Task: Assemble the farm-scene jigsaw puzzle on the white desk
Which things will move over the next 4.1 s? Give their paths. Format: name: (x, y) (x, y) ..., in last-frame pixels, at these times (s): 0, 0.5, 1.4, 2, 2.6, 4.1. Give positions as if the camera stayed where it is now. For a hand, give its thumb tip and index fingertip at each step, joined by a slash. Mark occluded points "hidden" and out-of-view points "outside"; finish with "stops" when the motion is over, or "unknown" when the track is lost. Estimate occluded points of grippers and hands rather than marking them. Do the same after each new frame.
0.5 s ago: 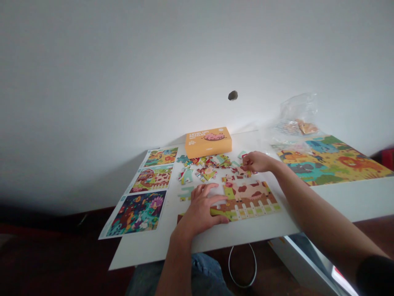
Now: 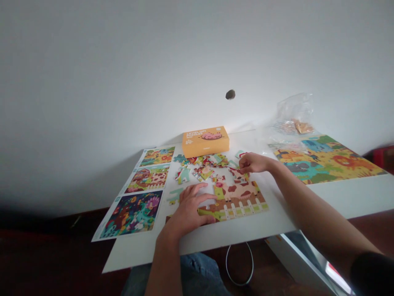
left hand: (216, 220)/(217, 199) (214, 220)/(214, 200) (212, 220)/(213, 200) (211, 220)/(214, 201) (210, 220)/(214, 201) (233, 217)/(232, 193)
right hand: (242, 174)/(244, 175) (247, 175)/(250, 175) (246, 173)/(251, 171) (245, 179)/(240, 168) (246, 177)/(241, 169) (235, 169)/(235, 164)

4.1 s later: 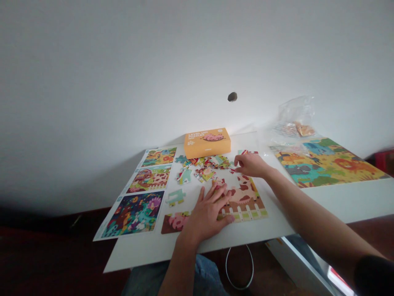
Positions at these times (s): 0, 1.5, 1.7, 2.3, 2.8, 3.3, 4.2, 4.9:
left hand: (234, 219)/(233, 194) (192, 171)/(193, 164) (188, 175)/(193, 168) (198, 183)/(203, 175) (199, 185)/(200, 175) (204, 195)/(205, 174) (196, 174)/(194, 162) (194, 174)/(194, 163)
right hand: (236, 170)/(236, 166) (221, 175)/(213, 171) (220, 172)/(215, 171) (221, 169)/(218, 170) (220, 184)/(217, 179) (222, 185)/(218, 181) (221, 172)/(218, 169) (229, 160)/(228, 154)

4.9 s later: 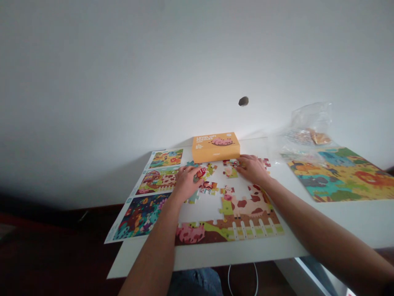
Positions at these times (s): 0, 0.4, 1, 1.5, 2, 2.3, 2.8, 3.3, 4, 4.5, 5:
light green puzzle piece: hidden hidden hidden hidden hidden (247, 174) (247, 174) (249, 170) (252, 156) (241, 164) (241, 164)
left hand: (201, 179)/(202, 168) (202, 178)/(203, 170) (207, 181)/(208, 169) (205, 171)/(203, 162) (211, 185)/(211, 173) (210, 185)/(211, 174) (209, 186)/(210, 175) (208, 186)/(210, 176) (208, 189)/(211, 179) (209, 190)/(211, 179) (211, 192)/(213, 181)
right hand: (237, 166)/(236, 160) (237, 169)/(236, 162) (243, 168)/(235, 162) (247, 170)/(235, 154) (246, 174)/(236, 160) (249, 165)/(241, 156) (243, 162)/(241, 157) (249, 181)/(245, 170) (257, 152)/(260, 157) (247, 163)/(250, 166) (247, 162)/(249, 165)

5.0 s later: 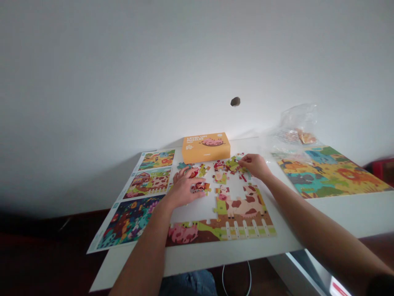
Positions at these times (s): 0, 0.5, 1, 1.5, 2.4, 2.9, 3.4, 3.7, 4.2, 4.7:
red and white figure puzzle piece: (202, 188) (202, 188) (202, 188) (202, 188) (202, 187) (204, 188) (208, 192) (210, 193) (208, 194) (207, 195)
left hand: (204, 193)/(206, 182) (204, 195)/(206, 184) (202, 195)/(203, 183) (202, 194)/(201, 188) (204, 191)/(202, 187) (204, 188)/(204, 187) (208, 195)/(210, 190) (211, 202)/(218, 197) (214, 200)/(219, 192) (208, 200)/(210, 191)

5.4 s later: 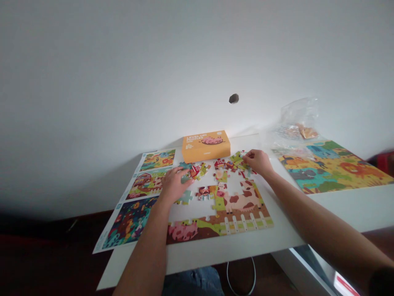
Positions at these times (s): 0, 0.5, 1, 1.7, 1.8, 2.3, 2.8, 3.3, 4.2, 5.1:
light green puzzle piece: (238, 159) (234, 161) (233, 164) stops
left hand: (191, 179)/(189, 170) (189, 177)/(191, 169) (189, 175)/(185, 165) (198, 180)/(201, 174) (198, 180)/(201, 173) (195, 177)/(196, 168) (194, 178)/(193, 170) (195, 178)/(194, 172) (198, 181)/(197, 172) (193, 178)/(193, 172)
right hand: (245, 158)/(246, 160) (242, 159)/(243, 161) (236, 163)/(236, 165) (227, 176)/(225, 174) (227, 175)/(225, 174) (241, 159)/(240, 161) (244, 157)/(243, 158) (249, 157)/(249, 150) (249, 150)/(250, 148) (240, 161)/(239, 150)

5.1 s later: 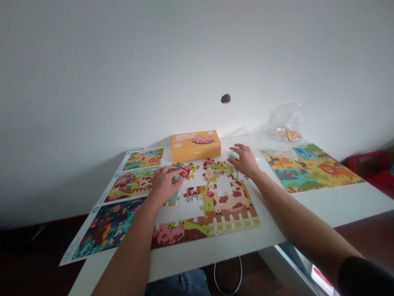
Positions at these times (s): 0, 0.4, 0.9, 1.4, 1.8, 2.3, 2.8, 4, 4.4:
red barn puzzle piece: (186, 171) (186, 171) (193, 175) stops
teal and green puzzle piece: hidden (173, 169) (175, 170) (176, 170) (173, 172) (171, 173) (195, 172) (194, 202) (194, 204)
left hand: (182, 178)/(182, 171) (167, 174)/(167, 170) (180, 178)/(184, 169) (172, 177)/(179, 169) (172, 177)/(172, 169) (171, 177)/(165, 173) (190, 177)/(187, 170) (187, 184)/(195, 182) (177, 201)/(181, 199)
right hand: (230, 161)/(229, 151) (224, 167)/(222, 168) (215, 179)/(208, 170) (213, 183)/(208, 176) (213, 180)/(210, 176) (213, 178)/(210, 174) (207, 180)/(205, 177) (198, 210)/(196, 189) (198, 213)/(196, 199)

